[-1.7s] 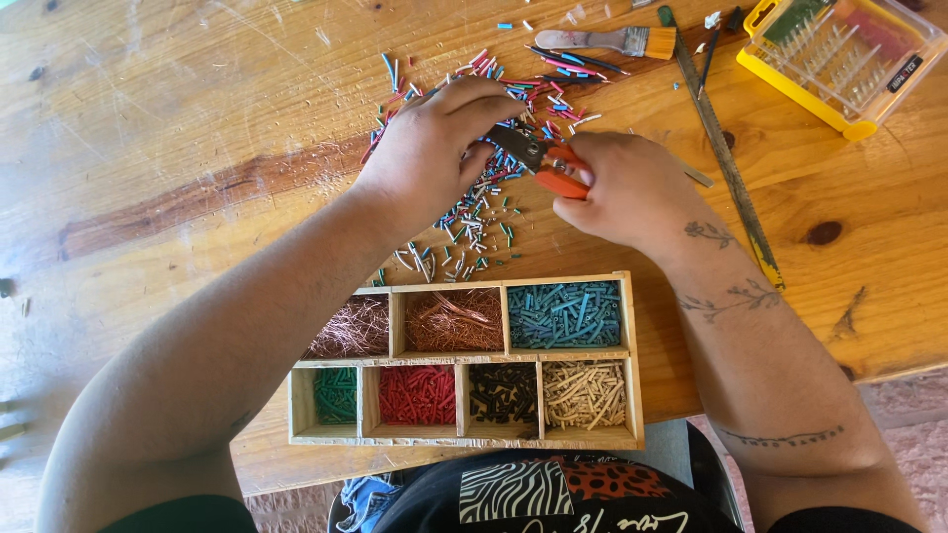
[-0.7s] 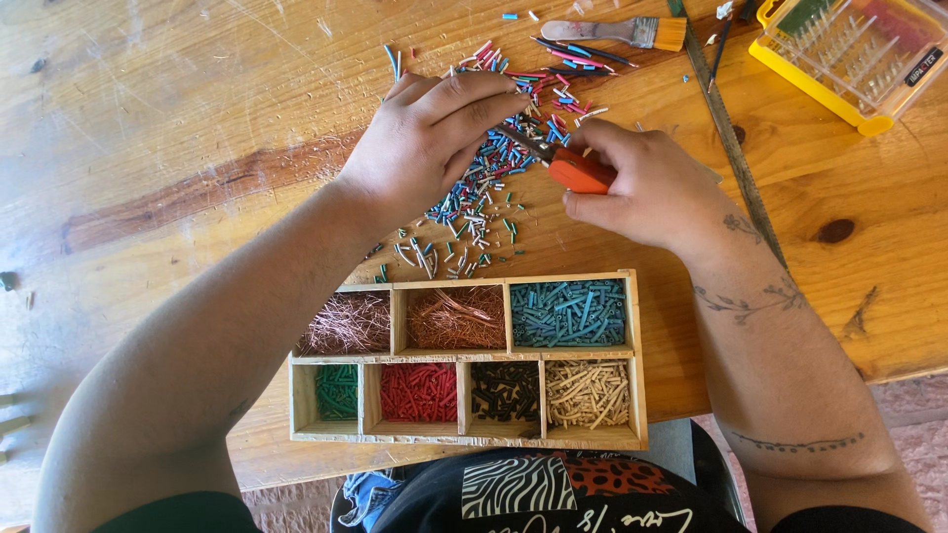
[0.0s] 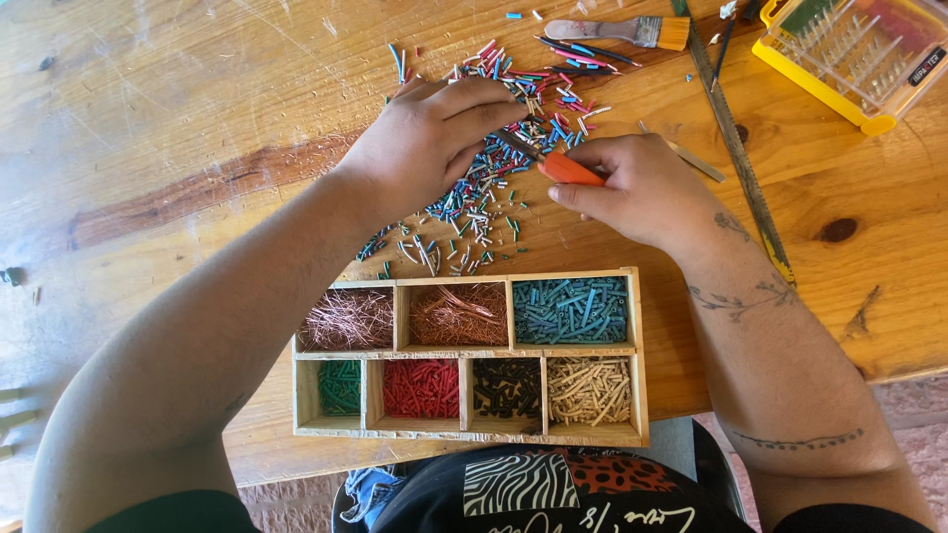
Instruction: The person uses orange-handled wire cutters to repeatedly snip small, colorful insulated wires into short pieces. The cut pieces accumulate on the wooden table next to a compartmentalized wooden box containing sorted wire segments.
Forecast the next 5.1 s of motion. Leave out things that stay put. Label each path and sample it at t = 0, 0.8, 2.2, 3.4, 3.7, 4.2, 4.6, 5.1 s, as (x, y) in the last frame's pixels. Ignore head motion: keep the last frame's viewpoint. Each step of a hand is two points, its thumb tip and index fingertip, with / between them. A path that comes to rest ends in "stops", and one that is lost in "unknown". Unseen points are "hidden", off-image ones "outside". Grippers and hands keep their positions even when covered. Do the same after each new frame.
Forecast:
orange-handled wire cutters: (551, 164) (547, 167) (668, 66) (610, 109) (606, 114) (573, 134) (563, 139) (545, 140)
black insulated wire: hidden hidden hidden (554, 47) (525, 61) (529, 73) (519, 70) hidden
left hand: (481, 137)/(523, 112) (481, 144)/(526, 129) (559, 62)/(571, 44) (511, 86)/(535, 77) (498, 63)/(506, 58) (507, 113)/(501, 109) (500, 110)/(525, 83) (483, 112)/(513, 93)
right hand: (553, 191)/(554, 178) (530, 191)/(558, 203) (640, 103)/(652, 84) (607, 153)/(636, 122) (600, 156)/(625, 124) (564, 173)/(580, 137) (554, 176)/(568, 150) (539, 173)/(563, 171)

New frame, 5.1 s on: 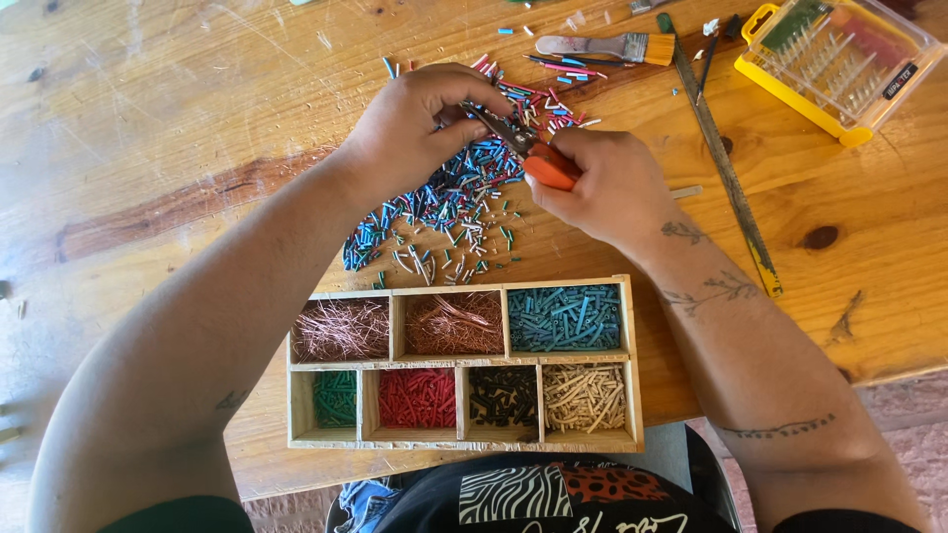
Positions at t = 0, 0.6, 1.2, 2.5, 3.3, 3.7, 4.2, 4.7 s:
orange-handled wire cutters: (539, 154) (546, 157) (538, 155) (663, 77) (557, 155) (552, 154) (546, 148) (555, 144)
dark insulated wire bunch: hidden hidden (557, 64) (568, 67) (508, 100) (505, 87) hidden hidden
left hand: (478, 127)/(508, 109) (472, 143)/(502, 113) (471, 147)/(506, 116) (524, 63)/(534, 56) (498, 142)/(491, 135) (484, 136)/(505, 108) (481, 132)/(500, 92) (486, 127)/(520, 86)
right hand: (533, 185)/(557, 184) (559, 189)/(571, 173) (546, 179)/(567, 160) (649, 119)/(683, 86) (564, 195)/(582, 170) (557, 190)/(575, 167) (555, 178)/(579, 156) (566, 175)/(585, 139)

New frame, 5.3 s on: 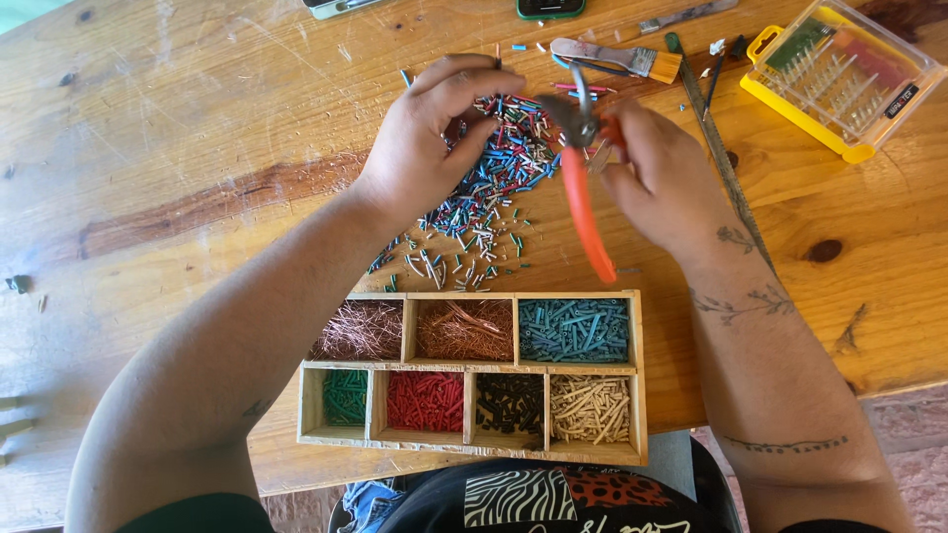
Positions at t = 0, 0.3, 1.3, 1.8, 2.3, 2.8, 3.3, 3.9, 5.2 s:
orange-handled wire cutters: (582, 145) (627, 100) (630, 88) (609, 110) (705, 46) (552, 126) (399, 114) (447, 185) (447, 194)
left hand: (487, 120)/(517, 83) (497, 131)/(521, 84) (579, 155)/(583, 154) (580, 190)/(584, 137) (478, 143)/(499, 125) (358, 156)/(361, 122) (366, 169)/(359, 140) (385, 185)/(380, 147) (393, 189)/(393, 158)
right hand: (615, 168)/(615, 145) (639, 139)/(613, 105) (607, 127)/(659, 97) (578, 165)/(626, 132) (729, 95)/(675, 93) (580, 176)/(565, 128) (416, 180)/(395, 121) (502, 246)/(449, 158) (502, 221)/(442, 163)

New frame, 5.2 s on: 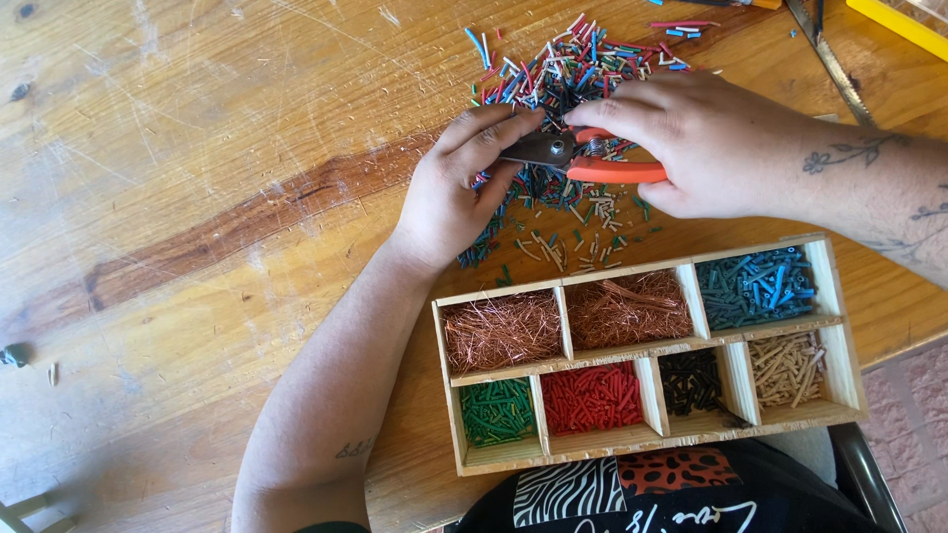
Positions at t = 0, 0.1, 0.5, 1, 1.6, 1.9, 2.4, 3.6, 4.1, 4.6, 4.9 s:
orange-handled wire cutters: (575, 154) (575, 153) (568, 151) (649, 85) outside outside outside (724, 93) (720, 100) (701, 111) (698, 110)
red insulated wire: (684, 24) (684, 24) (684, 24) (684, 24) (684, 24) (684, 24) (684, 24) (673, 24) (657, 27) (657, 38) hidden
left hand: (519, 156)/(535, 114) (516, 156)/(535, 114) (513, 155)/(534, 112) (509, 158)/(526, 124) (609, 106)/(626, 82) (820, 105)/(801, 87) (704, 95)/(717, 86) (659, 71)/(648, 67) (639, 79)/(636, 70) (635, 75)/(667, 40) (650, 80)/(690, 54)
right hand: (643, 176)/(575, 117) (642, 177)/(573, 119) (603, 184)/(625, 135) (701, 141)/(686, 56) (886, 32)/outside (881, 22)/outside (812, 57)/outside (739, 156)/(728, 88) (742, 166)/(729, 91) (715, 169)/(706, 117) (724, 148)/(705, 99)

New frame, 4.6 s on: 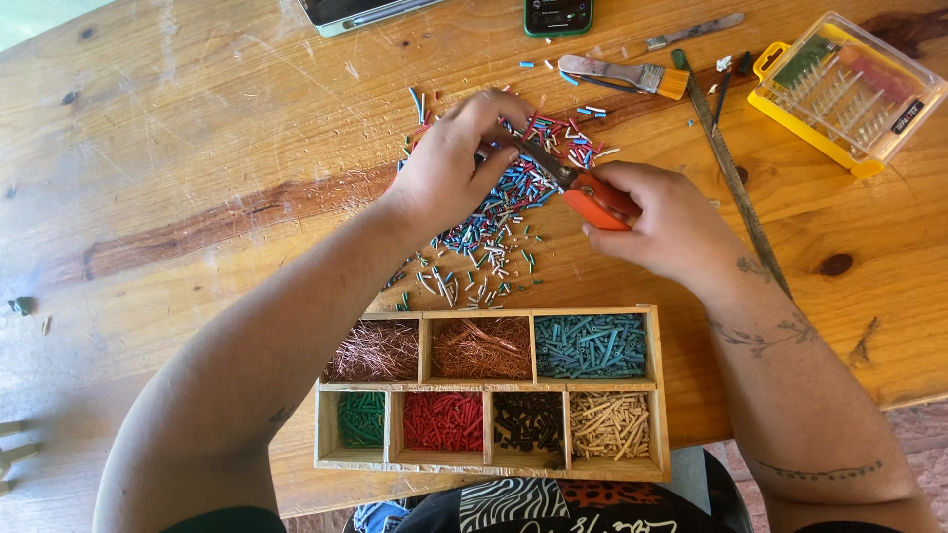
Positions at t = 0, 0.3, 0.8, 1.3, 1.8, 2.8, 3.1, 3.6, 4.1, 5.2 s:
orange-handled wire cutters: (578, 185) (581, 183) (575, 188) (581, 183) (580, 187) (574, 188) (571, 187) (616, 162) (659, 133) (685, 121)
long dark insulated wire: (603, 81) (603, 81) (603, 81) (603, 81) (603, 81) (603, 81) (603, 81) (603, 81) hidden (620, 94)
left hand: (506, 152)/(521, 128) (519, 157)/(544, 141) (511, 167)/(536, 142) (514, 171)/(538, 134) (518, 180)/(551, 140) (514, 177)/(546, 144) (504, 182)/(541, 139) (464, 193)/(476, 187) (540, 127)/(518, 128) (589, 77)/(604, 82)
right hand: (585, 237)/(585, 191) (603, 219)/(588, 175) (566, 217)/(602, 189) (600, 213)/(602, 167) (597, 223)/(603, 184) (581, 214)/(608, 190) (590, 216)/(612, 198) (625, 207)/(650, 160) (658, 175)/(687, 150) (685, 160)/(719, 145)

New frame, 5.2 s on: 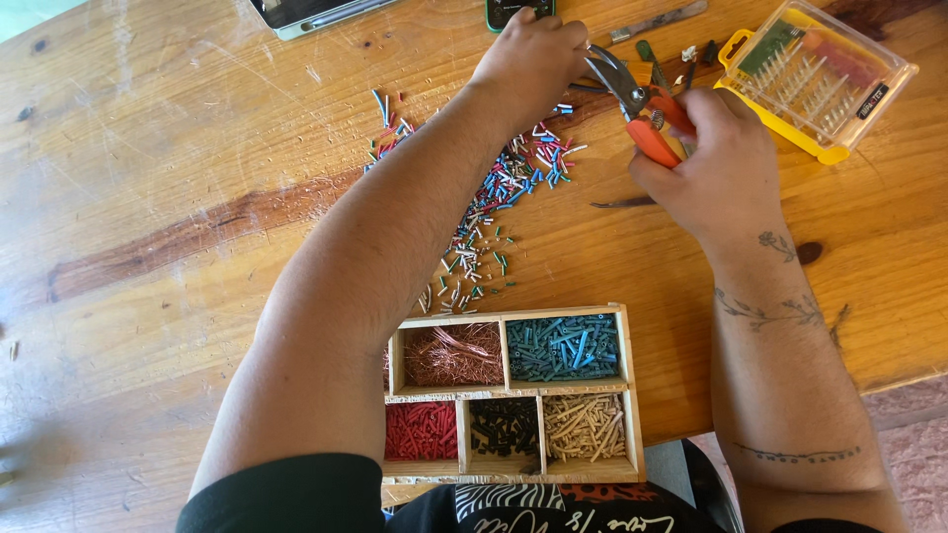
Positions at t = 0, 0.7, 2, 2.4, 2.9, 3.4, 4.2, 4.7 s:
orange-handled wire cutters: (646, 114) (550, 181) (540, 197) (537, 193) (536, 190) (539, 192) (529, 196) (536, 189)
long dark insulated wire: (585, 87) (453, 161) hidden hidden hidden hidden hidden hidden
left hand: (554, 71)/(569, 75) (444, 168)/(474, 148) (472, 195)/(514, 150) (468, 193)/(506, 138) (476, 172)/(503, 148) (478, 181)/(499, 150) (478, 185)/(498, 154) (475, 189)/(490, 155)
right hand: (648, 154)/(681, 138) (557, 216)/(570, 159) (552, 240)/(564, 208) (545, 229)/(570, 214) (541, 213)/(569, 202) (558, 227)/(561, 189) (545, 225)/(558, 202) (554, 218)/(572, 193)

